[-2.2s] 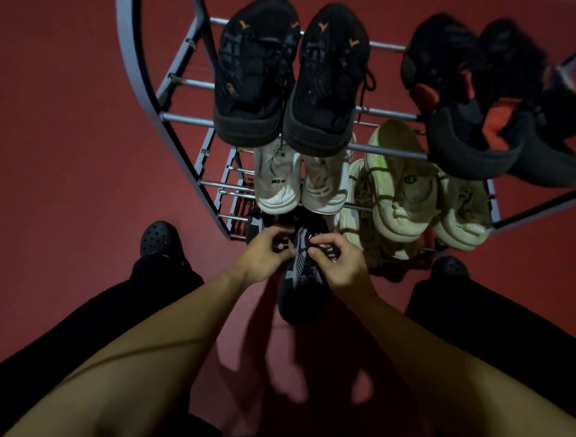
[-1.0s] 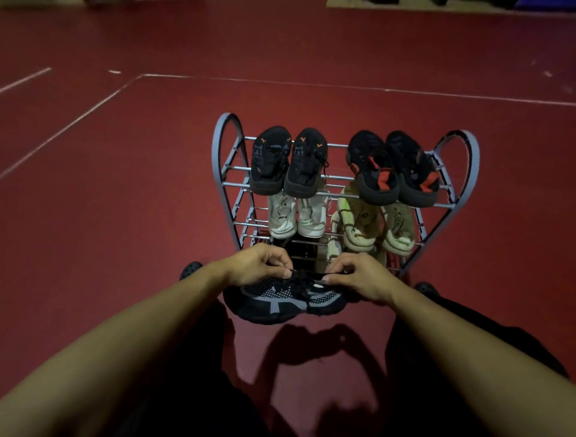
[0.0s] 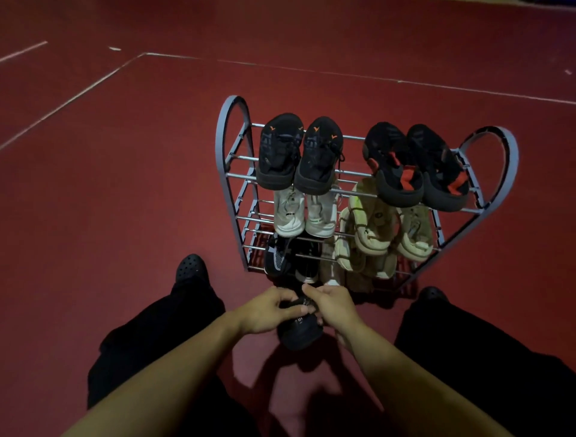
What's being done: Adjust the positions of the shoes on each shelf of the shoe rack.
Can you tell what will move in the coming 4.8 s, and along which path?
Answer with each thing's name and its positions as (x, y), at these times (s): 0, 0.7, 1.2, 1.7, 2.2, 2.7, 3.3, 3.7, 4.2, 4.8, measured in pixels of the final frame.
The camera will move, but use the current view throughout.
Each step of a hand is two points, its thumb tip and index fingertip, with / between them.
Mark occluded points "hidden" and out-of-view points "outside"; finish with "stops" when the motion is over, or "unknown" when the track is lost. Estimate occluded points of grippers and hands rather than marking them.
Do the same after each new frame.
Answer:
black and grey mesh shoe: (299, 322) (265, 297) (263, 293) (263, 294) (270, 293) (268, 314) (277, 316) (269, 317) (276, 314) (299, 318)
black and grey mesh shoe: (278, 255) (274, 249) (276, 256) (278, 263) (291, 286) (284, 293) (292, 295) (300, 298) (322, 318) (376, 328)
left hand: (309, 307)/(296, 317) (268, 280)/(265, 292) (266, 274)/(261, 287) (266, 265)/(262, 284) (272, 273)/(271, 283) (270, 293)/(263, 305) (280, 296)/(276, 308) (278, 294)/(271, 305) (290, 286)/(277, 301) (318, 285)/(302, 297)
right hand: (303, 285)/(305, 301) (281, 248)/(291, 246) unknown

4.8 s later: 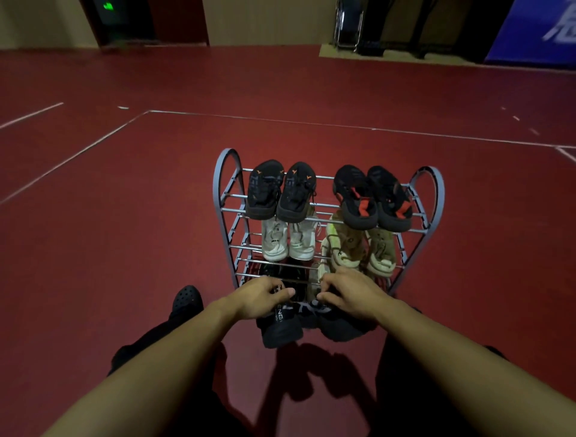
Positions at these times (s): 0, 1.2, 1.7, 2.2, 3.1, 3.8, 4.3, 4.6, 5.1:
black and grey mesh shoe: (280, 320) (283, 301) (276, 290) (276, 282) (279, 280) (273, 273) stops
black and grey mesh shoe: (338, 320) hidden (301, 285) (298, 283) (302, 283) (296, 278) stops
left hand: (295, 291)/(283, 303) (274, 290)/(277, 313) (273, 292)/(286, 305) (277, 287)/(277, 286) (282, 289)/(274, 281) (279, 272)/(274, 266) (281, 296)/(273, 279) (286, 316)/(276, 309) (281, 316)/(271, 309)
right hand: (318, 295)/(325, 294) (280, 323)/(298, 312) (280, 312)/(292, 309) (291, 317)/(291, 284) (294, 299)/(300, 301) (289, 288)/(299, 272) (306, 308)/(306, 284) (315, 320)/(322, 312) (305, 317)/(312, 308)

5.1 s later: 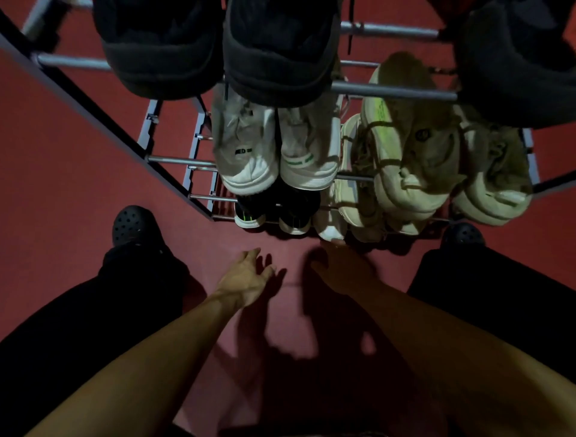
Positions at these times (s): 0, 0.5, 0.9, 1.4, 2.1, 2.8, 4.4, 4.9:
white knit sneaker: (330, 219) (327, 218) (332, 216) (340, 261) (336, 311) (334, 309) (420, 295) (401, 296)
white knit sneaker: (367, 234) (367, 234) (367, 234) (367, 234) (367, 234) (367, 234) hidden (302, 256)
left hand: (274, 264)/(258, 246) (281, 248)/(265, 229) (305, 247)/(286, 238) (318, 277)/(314, 274) (306, 305)/(311, 294) (278, 275)/(268, 273) unknown
right hand: (312, 261)/(322, 240) (321, 244)/(333, 233) (327, 241)/(324, 241) (340, 283)/(344, 289) (339, 284)/(342, 276) (332, 300)/(341, 298) (397, 300)/(393, 301) unknown

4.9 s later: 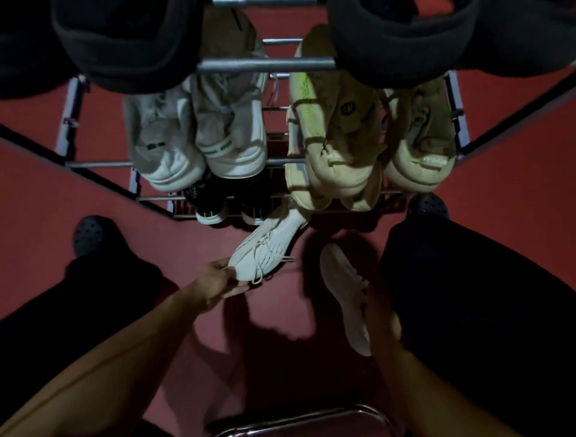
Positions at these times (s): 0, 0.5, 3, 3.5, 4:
white knit sneaker: (336, 276) (325, 267) (301, 314) (298, 311) (290, 321)
white knit sneaker: (267, 245) (251, 306) hidden hidden (250, 357)
left hand: (234, 275)/(245, 262) (200, 297)/(215, 289) unknown

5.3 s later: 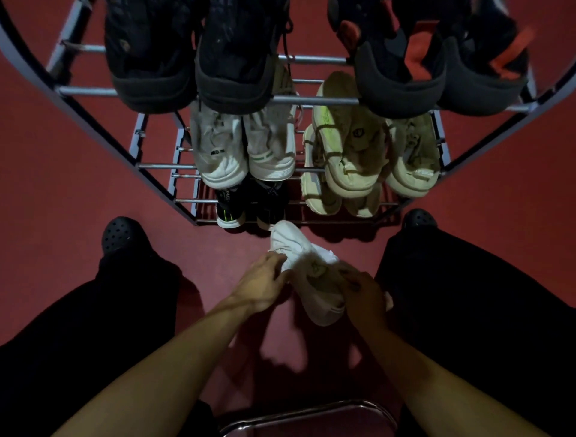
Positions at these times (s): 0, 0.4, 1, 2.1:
white knit sneaker: (337, 270) (352, 234) (337, 234) (350, 233)
white knit sneaker: (306, 270) (323, 237) (310, 221) (312, 223)
left hand: (291, 270)/(283, 260) (299, 255)/(293, 245) (305, 261)/(303, 260) (317, 241)/(322, 230)
right hand: (337, 282)/(338, 275) (350, 237)/(350, 233) (343, 226)/(341, 229) (353, 238)/(358, 233)

